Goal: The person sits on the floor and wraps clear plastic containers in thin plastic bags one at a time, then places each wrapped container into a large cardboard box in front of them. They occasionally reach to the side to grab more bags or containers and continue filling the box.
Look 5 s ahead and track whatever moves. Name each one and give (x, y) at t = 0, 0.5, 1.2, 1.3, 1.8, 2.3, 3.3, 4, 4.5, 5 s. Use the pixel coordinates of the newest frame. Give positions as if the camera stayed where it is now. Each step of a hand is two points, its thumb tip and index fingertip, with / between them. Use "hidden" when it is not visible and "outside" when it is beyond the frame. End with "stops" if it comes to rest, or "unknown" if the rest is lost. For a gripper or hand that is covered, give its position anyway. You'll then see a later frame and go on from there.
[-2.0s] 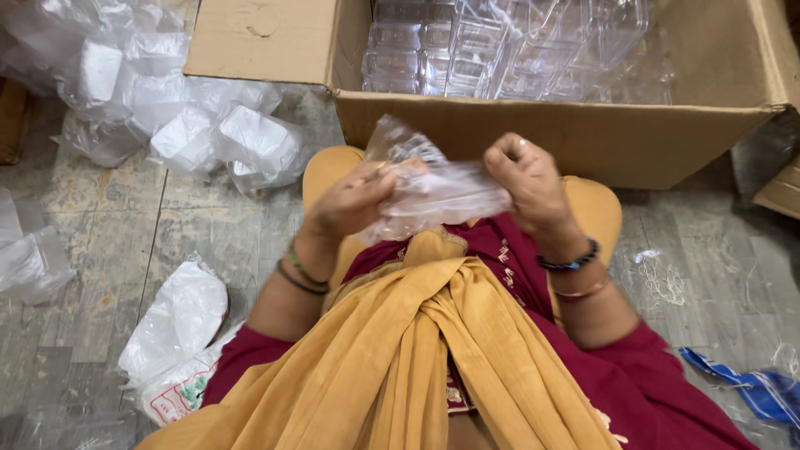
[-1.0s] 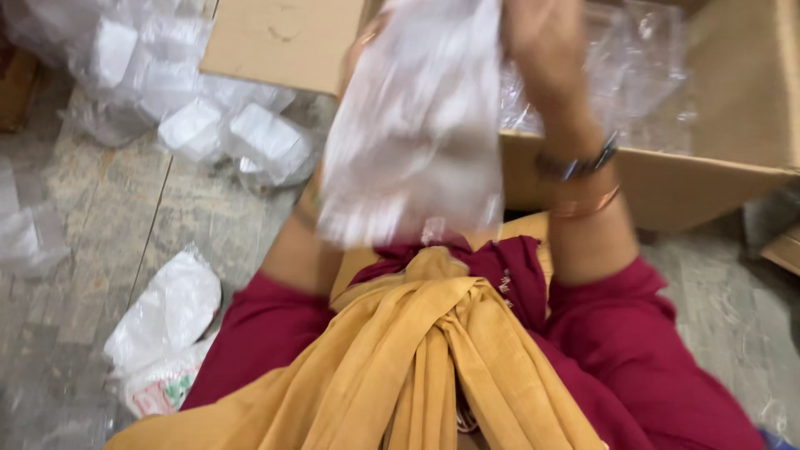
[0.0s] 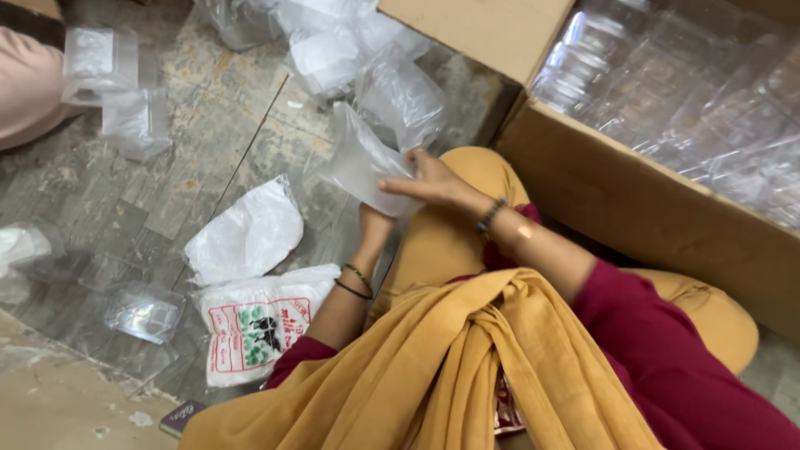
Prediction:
pack of thin plastic bags: (246, 233) (246, 233) (246, 233) (246, 233) (246, 233) (246, 233) (246, 233) (246, 233) (246, 233) (304, 175)
thin plastic bag: (366, 162) (368, 157) (375, 73) (379, 48) hidden hidden hidden hidden hidden hidden
clear plastic container: (372, 169) (368, 157) (375, 73) (379, 48) hidden hidden hidden hidden hidden hidden
bagged plastic container: (400, 98) (400, 98) (369, 26) outside outside hidden hidden hidden hidden hidden
bagged plastic container: (325, 60) (325, 60) (325, 60) (325, 60) (325, 60) (332, 28) outside hidden hidden hidden
left hand: (395, 182)/(390, 173) (350, 145)/(361, 167) (344, 29)/(338, 95) (345, 3)/(340, 71) outside (300, 6)/(314, 28) (365, 76)/(361, 69) outside/(444, 354) (321, 213)/(303, 177) (291, 182)/(292, 181)
right hand: (384, 186)/(407, 151) (388, 130)/(389, 138) (422, 28)/(425, 54) (418, 13)/(419, 34) (402, 34)/(417, 53) (348, 123)/(351, 122) (359, 126)/(365, 110) (405, 163)/(409, 147) (434, 196)/(443, 176) (431, 198)/(436, 181)

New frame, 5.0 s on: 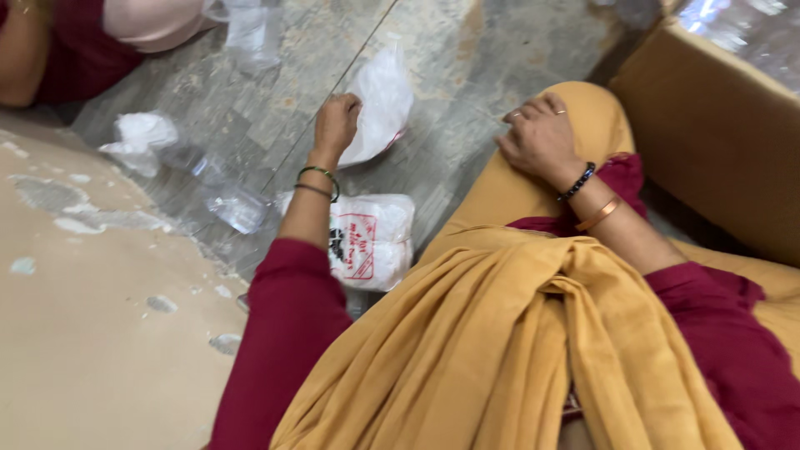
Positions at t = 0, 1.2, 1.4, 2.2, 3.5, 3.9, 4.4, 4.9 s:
pack of thin plastic bags: (378, 106) (591, 171) (592, 155) (577, 161) (656, 252) stops
bunch of thin plastic bags: hidden hidden hidden hidden (701, 198) (686, 194) (695, 223) (646, 207)
left hand: (364, 98)/(365, 97) (497, 131)/(496, 137) (502, 121)/(499, 128) (498, 127)/(500, 132) (523, 120)/(515, 101) (610, 205)/(638, 196) (631, 297)/(661, 281) (703, 130)/(743, 153)
right hand: (498, 135)/(507, 118) (623, 198)/(628, 192) (623, 173)/(643, 157) (632, 178)/(643, 177) (791, 203)/(783, 185) outside/(791, 203) (775, 210)/(766, 196) (718, 210)/(720, 195)

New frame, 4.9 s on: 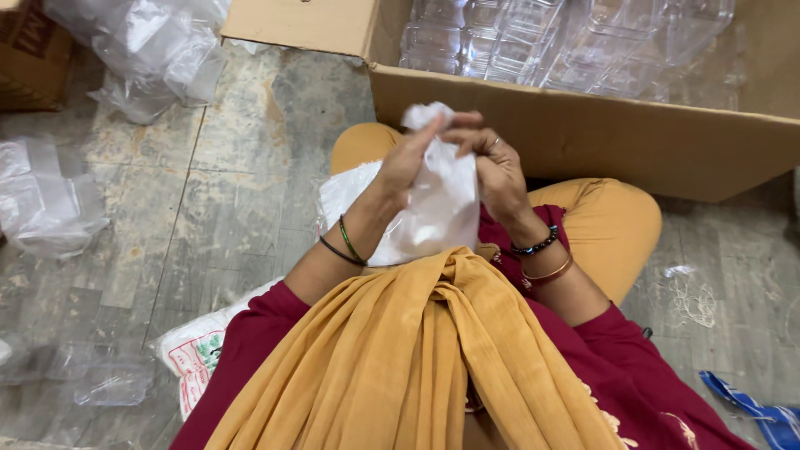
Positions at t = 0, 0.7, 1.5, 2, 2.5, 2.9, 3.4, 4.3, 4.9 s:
bunch of thin plastic bags: (438, 181) (442, 148) (464, 153) (424, 135) (450, 151) (446, 150) (443, 159) (399, 187) (470, 35)
thin plastic bag: hidden hidden hidden hidden hidden hidden hidden (457, 151) outside
left hand: (435, 117)/(467, 119) (449, 153)/(454, 133) (444, 124)/(450, 130) (438, 106)/(449, 139) (454, 107)/(455, 102) (461, 124)/(449, 134) (462, 131)/(458, 130) (391, 88)/(403, 102) outside
right hand: (475, 161)/(467, 151) (481, 138)/(476, 147) (486, 162)/(480, 135) (448, 148)/(452, 159) (493, 101)/(486, 135) (490, 120)/(487, 128) (490, 125)/(485, 124) (532, 101)/(526, 105) outside

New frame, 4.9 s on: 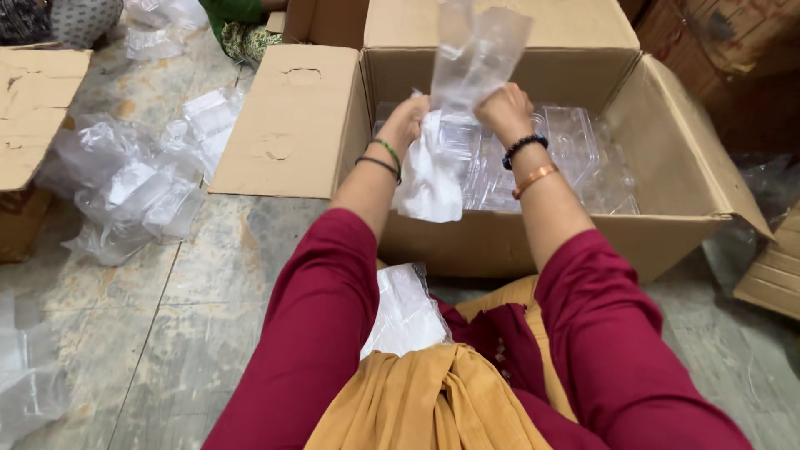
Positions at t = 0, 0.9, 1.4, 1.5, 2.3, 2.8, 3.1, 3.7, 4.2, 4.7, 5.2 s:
bunch of thin plastic bags: (429, 175) (327, 356) (264, 379) (263, 350) (355, 261) (404, 293) (408, 298) (425, 308) (428, 313) (395, 321) (471, 215)
thin plastic bag: (475, 56) (341, 299) (236, 316) (232, 287) (217, 210) stops
clear plastic container: (460, 125) (341, 299) (236, 316) (232, 287) (217, 210) stops
thin plastic bag: hidden hidden hidden hidden hidden hidden hidden hidden hidden (461, 280) (494, 136)
left hand: (453, 80)/(462, 83) (319, 271)/(335, 277) (202, 303)/(234, 309) (213, 278)/(241, 292) (347, 216)/(351, 205) (420, 240)/(413, 240) (423, 243)/(425, 246) (440, 243)/(434, 262) (441, 251)/(431, 271) (413, 258)/(418, 264) (488, 123)/(494, 128)
right hand: (482, 92)/(482, 85) (353, 264)/(351, 264) (346, 266)/(348, 262) (366, 266)/(367, 263) (380, 227)/(375, 224) (440, 232)/(434, 235) (450, 240)/(446, 244) (468, 244)/(462, 253) (457, 255)/(455, 263) (524, 244)/(514, 234) (523, 117)/(542, 117)

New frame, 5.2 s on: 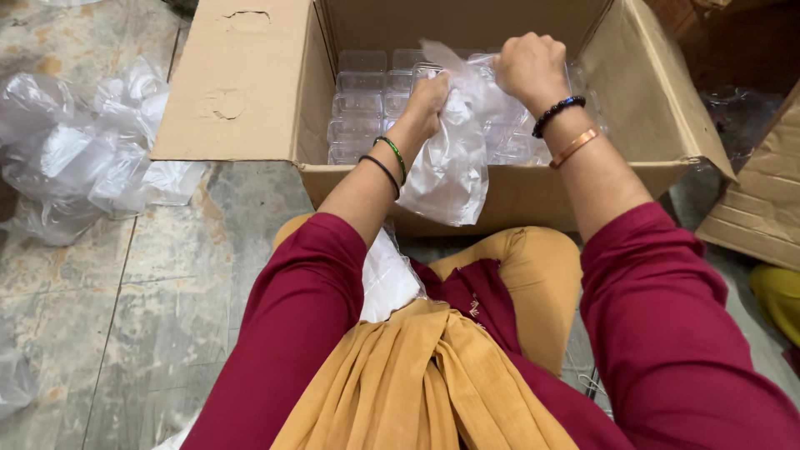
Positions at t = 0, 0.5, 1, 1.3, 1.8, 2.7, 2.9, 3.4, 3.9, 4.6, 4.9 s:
bunch of thin plastic bags: (444, 169) (434, 206) (316, 327) (265, 361) (232, 290) (322, 221) (347, 240) (366, 243) (396, 210) (352, 254) (330, 317)
thin plastic bag: (465, 81) (411, 102) (297, 259) (293, 280) (197, 233) (203, 177) stops
clear plastic container: hidden (444, 91) (297, 259) (293, 280) (197, 233) (203, 177) stops
thin plastic bag: hidden hidden hidden hidden hidden hidden hidden hidden (474, 154) (362, 194) (316, 261)
clear plastic container: hidden hidden hidden hidden hidden hidden hidden hidden hidden (363, 181) (316, 258)
left hand: (458, 66)/(465, 71) (415, 96)/(432, 96) (282, 252)/(298, 250) (244, 274)/(268, 274) (180, 229)/(190, 238) (300, 185)/(316, 173) (347, 193)/(348, 188) (368, 195)/(366, 216) (424, 125)/(437, 114) (341, 163)/(350, 157) (295, 242)/(310, 243)
right hand: (495, 58)/(515, 57) (476, 54)/(478, 71) (325, 226)/(332, 230) (278, 219)/(283, 215) (282, 286)/(277, 273) (346, 212)/(345, 187) (373, 184)/(370, 182) (397, 193)/(390, 202) (535, 154)/(533, 137) (409, 171)/(399, 190) (337, 236)/(335, 247)

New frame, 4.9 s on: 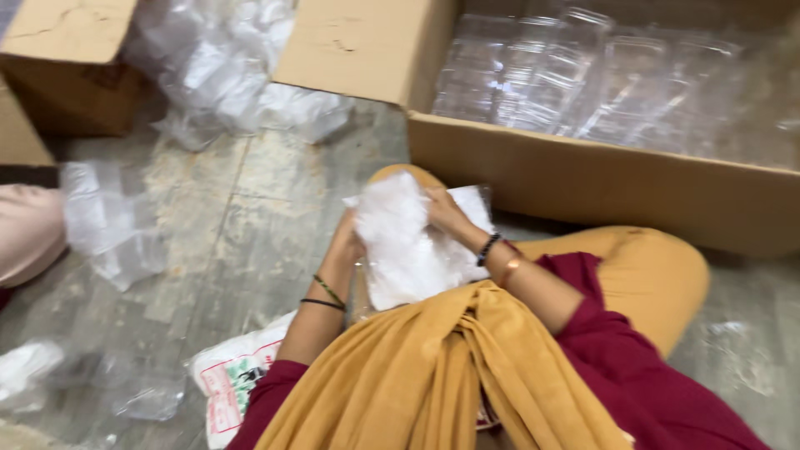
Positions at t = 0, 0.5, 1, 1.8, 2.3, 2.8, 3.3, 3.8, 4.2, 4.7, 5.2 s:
bunch of thin plastic bags: (394, 269) (322, 268) (290, 190) (464, 213) (431, 243) (505, 115) (401, 234) (327, 249) (352, 229) (404, 187) (454, 189)
thin plastic bag: (391, 212) (325, 181) (279, 140) stops
clear plastic container: (391, 210) (325, 181) (279, 140) stops
thin plastic bag: hidden hidden hidden hidden (495, 210) (534, 30) (416, 175) (335, 192) (317, 160) (314, 150) (314, 150)
clear plastic container: hidden hidden hidden hidden (582, 49) (551, 44) (416, 175) (335, 192) (316, 160) (314, 150) (314, 150)
left hand: (376, 191)/(389, 194) (284, 189)/(308, 188) (292, 133)/(282, 142) (471, 172)/(469, 182) (415, 138)/(435, 161) (546, 10)/(552, 17) (384, 160)/(393, 161) (301, 179)/(319, 184) (303, 153)/(300, 174) (403, 142)/(415, 132) (461, 163)/(452, 177)
right hand: (416, 193)/(412, 203) (372, 187)/(381, 192) (443, 166)/(451, 167) (507, 173)/(502, 182) (559, 168)/(551, 165) outside/(594, 10) (435, 177)/(434, 181) (392, 194)/(387, 176) (403, 215)/(405, 206) (430, 178)/(428, 158) (485, 171)/(480, 173)

